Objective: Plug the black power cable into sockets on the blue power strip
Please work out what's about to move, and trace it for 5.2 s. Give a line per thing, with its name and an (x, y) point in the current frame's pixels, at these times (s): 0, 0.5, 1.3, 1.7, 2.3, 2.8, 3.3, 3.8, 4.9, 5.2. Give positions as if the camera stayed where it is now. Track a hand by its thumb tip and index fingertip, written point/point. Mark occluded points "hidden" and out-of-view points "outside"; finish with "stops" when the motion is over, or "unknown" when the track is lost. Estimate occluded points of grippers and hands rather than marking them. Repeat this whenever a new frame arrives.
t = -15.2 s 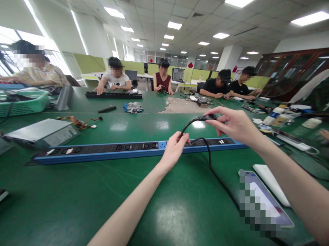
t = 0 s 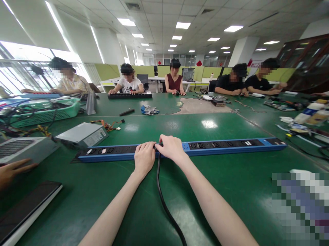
black power cable: (161, 195) (188, 187) (189, 197) (190, 196) (224, 192) (220, 195) (222, 196) (221, 194) (230, 196) (232, 194)
left hand: (153, 149)/(157, 145) (153, 149)/(158, 143) (164, 153)/(170, 145) (182, 154)/(183, 143) (183, 155)/(188, 144) stops
right hand: (158, 143)/(162, 142) (182, 126)/(183, 126) (186, 143)/(185, 142) (186, 143)/(186, 142) (219, 137)/(220, 138) (214, 142)/(214, 141) (213, 143)/(212, 142) (213, 143)/(214, 142) (231, 139)/(227, 140) (237, 146)/(235, 142)

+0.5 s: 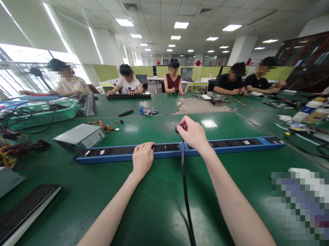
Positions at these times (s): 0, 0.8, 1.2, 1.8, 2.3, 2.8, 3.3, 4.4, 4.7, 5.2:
black power cable: (185, 188) (187, 197) (187, 197) (222, 193) (218, 196) (220, 196) (219, 194) (228, 196) (230, 194) (235, 184)
left hand: (151, 149)/(156, 144) (162, 154)/(168, 145) (179, 154)/(181, 143) (181, 155)/(186, 145) stops
right hand: (179, 127)/(180, 126) (184, 143)/(183, 143) (184, 143)/(183, 142) (217, 137)/(218, 138) (212, 142)/(212, 141) (211, 143)/(210, 142) (211, 143)/(212, 142) (229, 139)/(225, 140) (234, 146)/(233, 141) (234, 129)/(240, 133)

